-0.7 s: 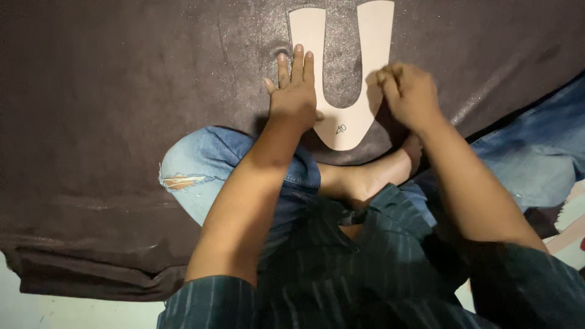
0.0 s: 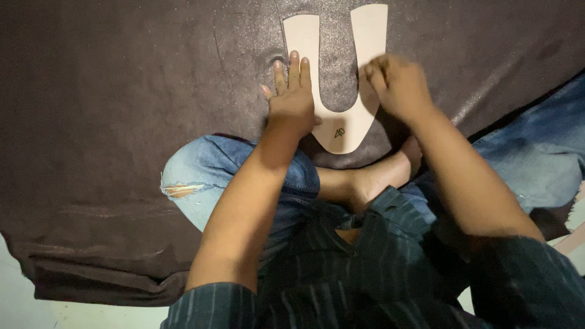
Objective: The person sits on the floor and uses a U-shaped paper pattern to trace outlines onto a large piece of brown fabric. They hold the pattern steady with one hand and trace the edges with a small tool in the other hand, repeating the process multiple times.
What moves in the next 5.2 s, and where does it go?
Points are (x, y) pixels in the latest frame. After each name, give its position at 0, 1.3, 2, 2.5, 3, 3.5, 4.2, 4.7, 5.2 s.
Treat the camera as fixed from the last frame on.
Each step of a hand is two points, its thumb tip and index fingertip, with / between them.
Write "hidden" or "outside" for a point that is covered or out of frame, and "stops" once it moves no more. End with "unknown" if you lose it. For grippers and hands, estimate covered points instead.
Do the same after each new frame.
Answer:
small thin tracing tool: (365, 67) (355, 11) (374, 7) (385, 3) (387, 3) (359, 9) (388, 50) (385, 87) (385, 82)
right hand: (372, 70)/(373, 68) (368, 3)/(366, 5) (376, 9)/(375, 5) (394, 2)/outside (396, 9)/(394, 3) (372, 13)/(370, 8) (389, 53)/(394, 49) (391, 95)/(388, 90) (389, 90)/(389, 83)

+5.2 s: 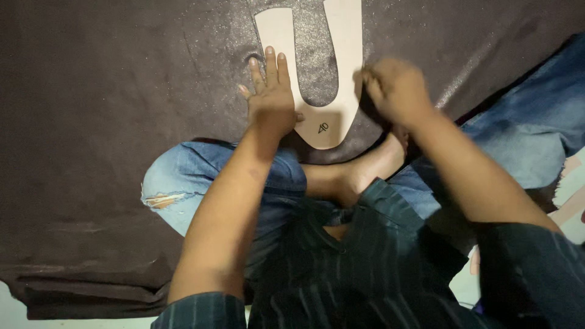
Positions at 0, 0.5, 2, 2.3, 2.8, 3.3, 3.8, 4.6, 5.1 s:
small thin tracing tool: (363, 71) (365, 50) (332, 140) (294, 127) (290, 123) (290, 124) (347, 119) (320, 142) (287, 120)
left hand: (303, 120)/(278, 54) (303, 120)/(278, 54) (296, 115)/(278, 46) (295, 113)/(278, 44) (296, 111)/(280, 45) (296, 112)/(280, 46) (298, 113)/(280, 47) (297, 114)/(280, 47) (290, 98)/(282, 47)
right hand: (368, 79)/(367, 72) (371, 53)/(371, 51) (340, 153)/(334, 146) (305, 137)/(302, 132) (301, 132)/(297, 126) (301, 133)/(298, 127) (356, 121)/(356, 116) (326, 150)/(321, 141) (307, 135)/(297, 124)

